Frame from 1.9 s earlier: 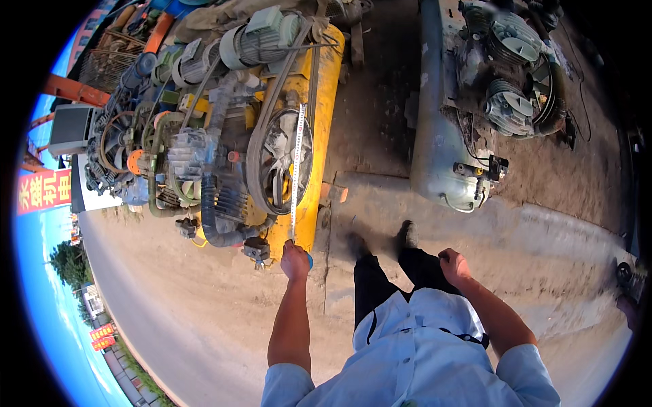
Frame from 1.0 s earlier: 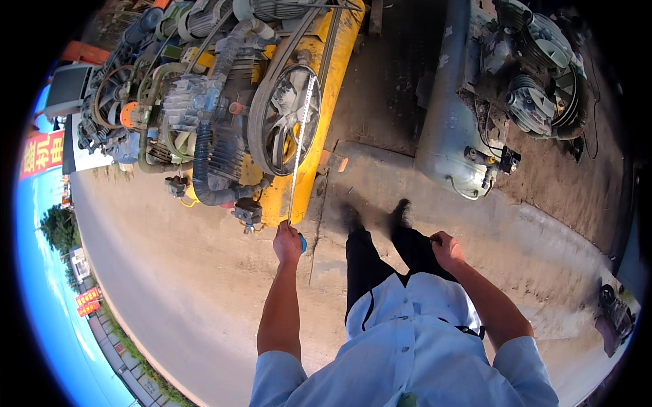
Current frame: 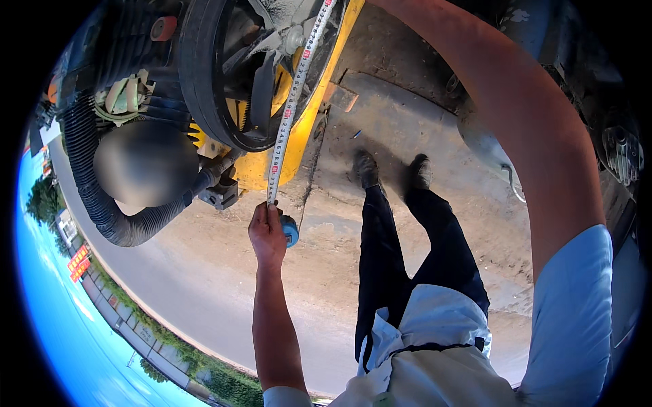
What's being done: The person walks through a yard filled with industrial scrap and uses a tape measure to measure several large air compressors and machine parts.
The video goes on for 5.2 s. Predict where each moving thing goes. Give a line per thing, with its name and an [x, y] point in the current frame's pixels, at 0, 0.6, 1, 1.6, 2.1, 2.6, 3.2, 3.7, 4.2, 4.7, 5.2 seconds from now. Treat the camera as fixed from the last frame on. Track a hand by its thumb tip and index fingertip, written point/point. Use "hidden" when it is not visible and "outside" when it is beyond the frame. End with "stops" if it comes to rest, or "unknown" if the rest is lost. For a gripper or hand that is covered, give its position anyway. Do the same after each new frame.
blue tape measure: [288, 231] [276, 242] [315, 267] [405, 73] outside outside outside outside outside outside outside
left hand: [269, 216]/[273, 218] [258, 213]/[269, 223] [298, 230]/[300, 237] [385, 26]/[379, 40] unknown

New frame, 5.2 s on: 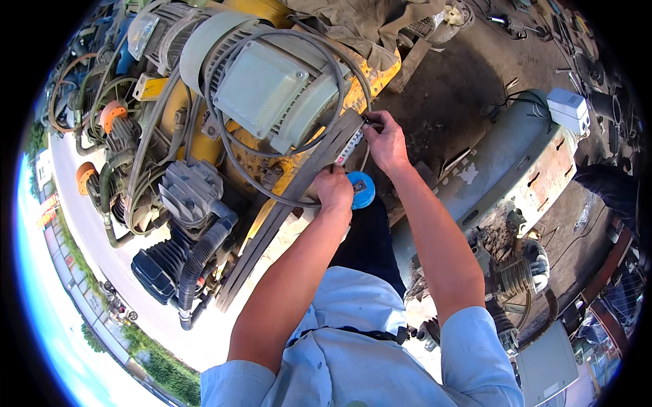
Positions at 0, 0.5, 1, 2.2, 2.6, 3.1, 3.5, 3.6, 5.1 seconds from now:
blue tape measure: [360, 190] [361, 191] [360, 192] [370, 211] [353, 232] [255, 302] [300, 235] [308, 184] [383, 52]
left hand: [337, 162]/[341, 167] [337, 163]/[341, 167] [339, 164]/[340, 166] [359, 181]/[360, 186] [329, 200]/[337, 199] [178, 295]/[189, 282] [147, 245]/[163, 216] [168, 213]/[178, 195] [256, 79]/[238, 75]
right hand: [365, 127]/[367, 118] [365, 128]/[368, 118] [366, 128]/[368, 119] [386, 142]/[387, 135] [355, 189]/[347, 171] [279, 278]/[269, 270] [286, 212]/[286, 210] [293, 149]/[293, 149] [361, 24]/[364, 28]

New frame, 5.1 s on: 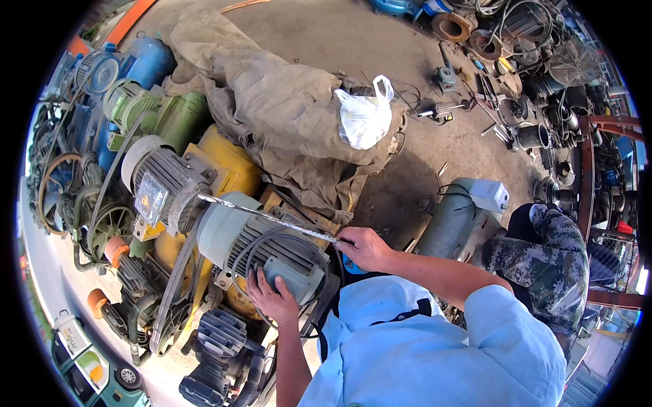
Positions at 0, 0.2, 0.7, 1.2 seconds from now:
blue tape measure: [354, 264] [372, 269] [428, 164] [487, 149]
left hand: [277, 277]/[260, 269] [276, 276]/[259, 269] [270, 285]/[251, 278] [371, 186]/[359, 172]
right hand: [340, 244]/[340, 241] [362, 248]/[362, 245] [433, 142]/[428, 148] [496, 131]/[491, 132]

